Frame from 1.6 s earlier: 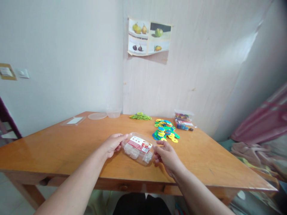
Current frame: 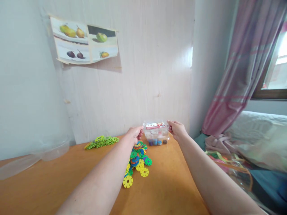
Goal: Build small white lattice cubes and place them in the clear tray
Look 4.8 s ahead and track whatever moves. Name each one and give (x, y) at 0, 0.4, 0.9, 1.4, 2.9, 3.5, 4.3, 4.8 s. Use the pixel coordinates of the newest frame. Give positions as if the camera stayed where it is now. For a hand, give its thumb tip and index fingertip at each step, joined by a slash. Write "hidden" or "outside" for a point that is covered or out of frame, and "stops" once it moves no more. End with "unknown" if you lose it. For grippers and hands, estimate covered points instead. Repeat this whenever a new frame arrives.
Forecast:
left hand: (145, 126)/(142, 130) (148, 127)/(145, 130) (148, 127)/(146, 131) (148, 127)/(146, 130) (136, 124)/(136, 128) (93, 155)/(95, 158) (20, 196)/(24, 205) (31, 166)/(31, 172)
right hand: (166, 121)/(170, 124) (167, 122)/(171, 126) (168, 125)/(170, 127) (167, 126)/(169, 128) (174, 118)/(172, 121) (116, 168)/(125, 177) (84, 206)/(93, 211) (80, 207)/(87, 213)

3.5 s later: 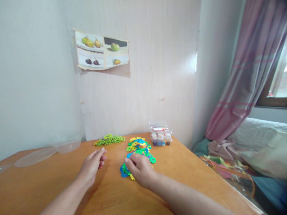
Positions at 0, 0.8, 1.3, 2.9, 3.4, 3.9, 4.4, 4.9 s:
pile of mostly green lattice pieces: (110, 140) (110, 140) (110, 140) (105, 147) (91, 171) (84, 193) (82, 203) (78, 212)
left hand: (106, 149)/(106, 152) (50, 177)/(51, 186) (53, 156)/(53, 160) (100, 142)/(103, 144) (85, 164)/(92, 164) (73, 187)/(83, 178) (64, 190)/(78, 181) (65, 190)/(78, 182)
right hand: (126, 160)/(133, 169) (98, 191)/(105, 197) (94, 192)/(100, 198) (103, 145)/(109, 145) (90, 170)/(101, 166) (91, 184)/(100, 175) (97, 195)/(102, 174) (103, 194)/(96, 180)

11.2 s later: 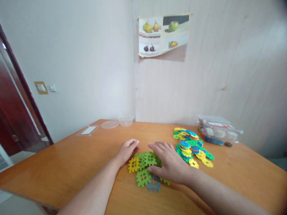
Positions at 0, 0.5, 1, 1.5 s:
left hand: (139, 142)/(140, 145) (139, 141)/(142, 146) (135, 137)/(139, 142) (130, 135)/(137, 140)
right hand: (151, 170)/(149, 146) (148, 145)/(147, 135) (146, 142)/(144, 137) (136, 166)/(130, 159)

